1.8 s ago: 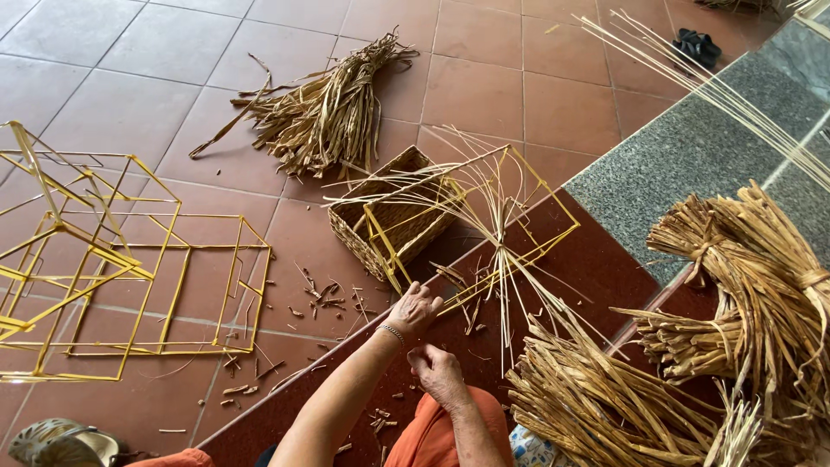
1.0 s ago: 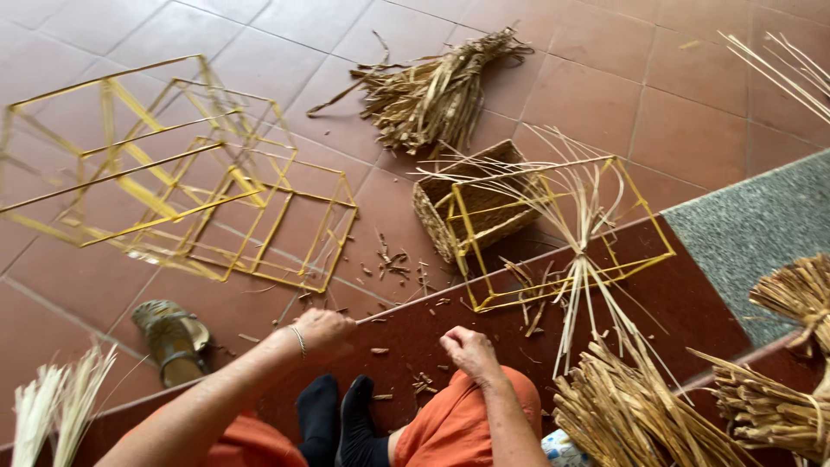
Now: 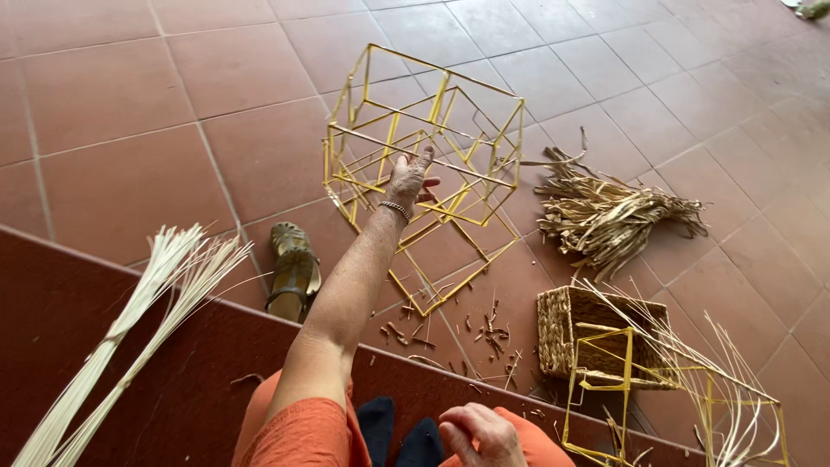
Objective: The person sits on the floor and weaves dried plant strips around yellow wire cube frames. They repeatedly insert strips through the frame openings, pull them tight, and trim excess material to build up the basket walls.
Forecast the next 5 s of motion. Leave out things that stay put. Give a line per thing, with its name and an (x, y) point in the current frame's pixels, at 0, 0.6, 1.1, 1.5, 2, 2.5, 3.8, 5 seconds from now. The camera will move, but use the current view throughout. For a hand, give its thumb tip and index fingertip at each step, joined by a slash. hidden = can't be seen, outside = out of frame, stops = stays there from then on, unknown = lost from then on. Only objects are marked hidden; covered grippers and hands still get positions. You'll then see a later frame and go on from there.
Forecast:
yellow wire box frame: (425, 130) (462, 159) (566, 307) (595, 340) (576, 327) (530, 332) (768, 436) (730, 409)
left hand: (434, 143)/(424, 148) (435, 210)/(439, 218) (513, 347)/(519, 358) (544, 367)/(547, 362) (557, 348)/(553, 331) (547, 281)/(556, 293) (468, 267)/(469, 261) (409, 126)/(405, 136)
right hand: (445, 429)/(451, 422) (563, 352)/(568, 316) (618, 455)/(621, 435) outside outside/(614, 457) outside/(589, 448) outside unknown

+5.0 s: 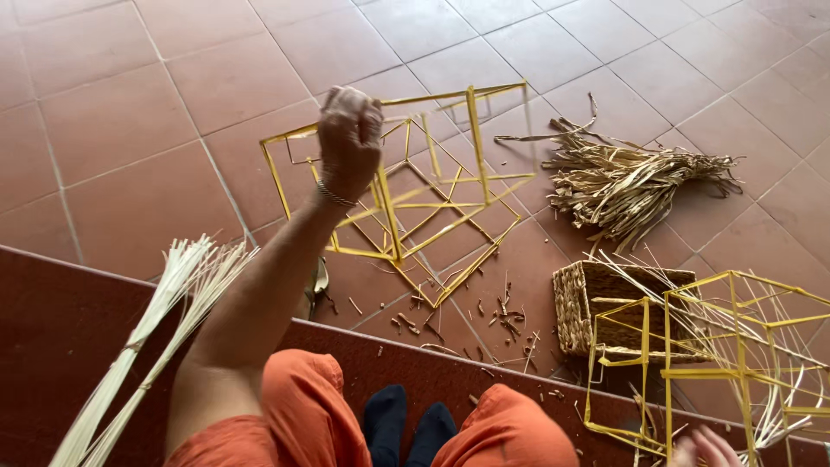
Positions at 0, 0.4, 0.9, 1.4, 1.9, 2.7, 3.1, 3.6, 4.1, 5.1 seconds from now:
yellow wire box frame: (396, 169) (487, 226) (472, 309) (475, 333) (486, 361) (456, 362) (453, 360) (470, 344) (464, 354) (465, 355)
left hand: (372, 106)/(370, 117) (217, 151)/(228, 184) (272, 214)/(297, 236) (290, 224)/(319, 241) (336, 245)/(349, 249) (310, 239)/(327, 235) (266, 359)/(300, 344) (298, 376)/(319, 394) (312, 380)/(312, 415) (327, 381)/(324, 381)

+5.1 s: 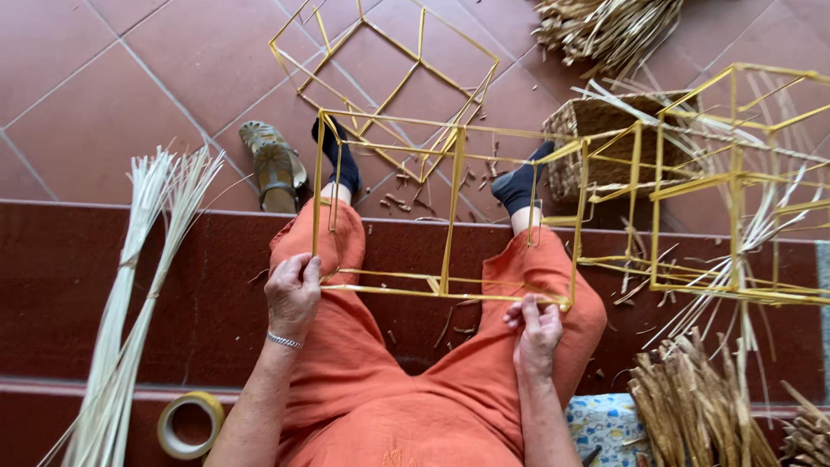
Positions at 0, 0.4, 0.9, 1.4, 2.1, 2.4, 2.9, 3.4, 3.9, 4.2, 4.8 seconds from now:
yellow wire box frame: (449, 210) (439, 209) (442, 207) (441, 207) (437, 219) (435, 223) (428, 225) (424, 223) (423, 229) (428, 229) (436, 210)
left hand: (316, 259)/(313, 260) (313, 271)/(312, 272) (364, 278)/(352, 262) (451, 286)/(436, 296) (451, 285)/(435, 295) (446, 287)/(431, 288) (441, 290)/(427, 290) (438, 289)/(427, 291) (438, 292)/(426, 294) (440, 289)/(430, 290) (442, 252)/(424, 262)
right hand: (529, 298)/(529, 302) (479, 291)/(488, 301) (437, 265)/(447, 277) (438, 186)/(449, 185) (440, 152)/(447, 166) (537, 163)/(527, 169) (555, 144)/(551, 128) (536, 148)/(537, 140) (514, 159)/(503, 153) (511, 159)/(503, 151) (520, 163)/(514, 153)

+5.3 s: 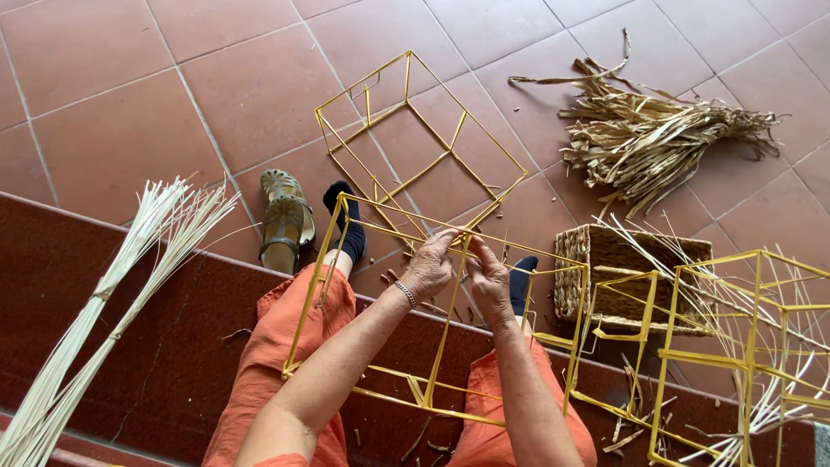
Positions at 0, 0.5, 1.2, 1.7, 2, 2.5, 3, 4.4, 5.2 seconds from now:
yellow wire box frame: (441, 315) (440, 318) (442, 321) (447, 318) (451, 309) (437, 299) stops
thin bundle of white reeds: (114, 337) (114, 337) (114, 337) (114, 337) (114, 337) (114, 337) (120, 348) (425, 336) (211, 351)
left hand: (443, 254)/(460, 222) (443, 250)/(457, 227) (458, 245)/(458, 237) (458, 245)/(457, 235) (443, 248)/(446, 235) (362, 277)/(371, 271) (124, 335)/(118, 325) (326, 409)/(335, 404) (197, 377)/(205, 379)
right hand: (466, 255)/(467, 226) (462, 248)/(464, 230) (469, 257)/(469, 237) (471, 256)/(473, 236) (470, 251)/(474, 228) (497, 235)/(497, 228) (522, 265)/(520, 258) (527, 392)/(521, 385) outside

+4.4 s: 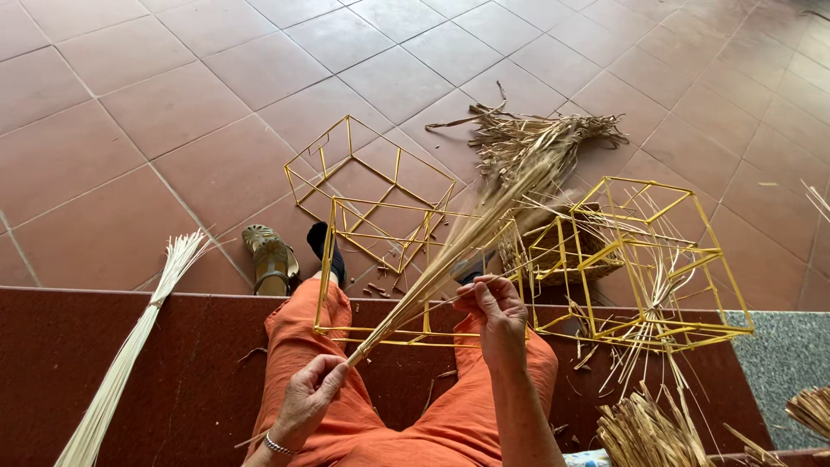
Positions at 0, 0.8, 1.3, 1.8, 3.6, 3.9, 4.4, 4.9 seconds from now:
thin bundle of white reeds: (409, 305) (229, 368) (249, 386) stops
single white reed: hidden (473, 332) (438, 316) hidden hidden hidden (322, 241) hidden
brown dried plant strip: hidden hidden hidden hidden outside (581, 458) (460, 396) (357, 358)
left hand: (345, 369)/(351, 367) (230, 374)/(235, 380) (248, 372)/(230, 352) (361, 344)/(359, 324) (324, 347)/(324, 329) (314, 355)/(313, 336) (268, 366)/(274, 359) (251, 455)/(257, 457)
right hand: (483, 284)/(478, 282) (678, 269)/(669, 273) (608, 282)/(615, 281) (556, 315)/(551, 307) (603, 457)/(601, 458) (532, 414)/(535, 406) (407, 368)/(406, 367) (354, 352)/(352, 351)

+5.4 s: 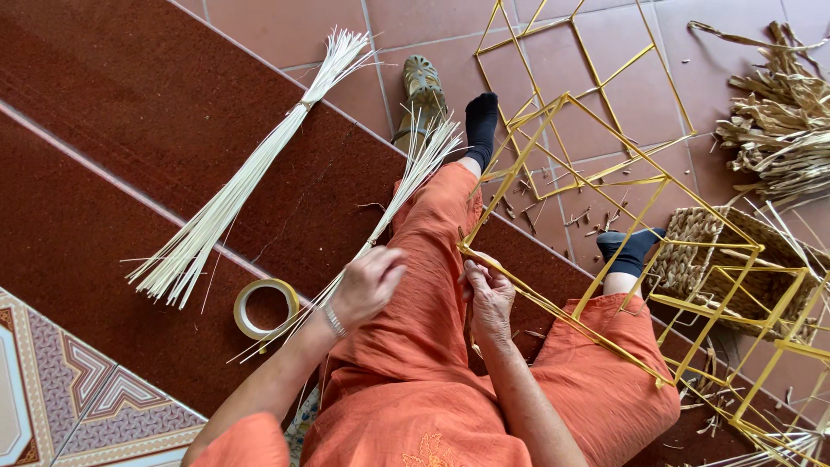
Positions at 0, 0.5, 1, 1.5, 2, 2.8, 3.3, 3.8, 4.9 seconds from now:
brown dried plant strip: (482, 266) (485, 263) (467, 271) (549, 246) (482, 266) (529, 240) (486, 277) (488, 273) (504, 262)
left hand: (399, 269)/(399, 259) (460, 237)/(463, 228) (454, 257)/(464, 248) (459, 253)/(476, 242) (469, 257)/(476, 252) (468, 257)/(475, 255) (416, 231)/(420, 219) (363, 246)/(357, 248) (488, 240)/(478, 238)
right hand: (470, 264)/(469, 257) (471, 265)/(469, 256) (462, 288)/(459, 281) (506, 232)/(525, 236) (464, 290)/(478, 270) (511, 249)/(516, 249) (483, 292)/(482, 281) (485, 295)/(486, 281) (517, 265)/(523, 265)

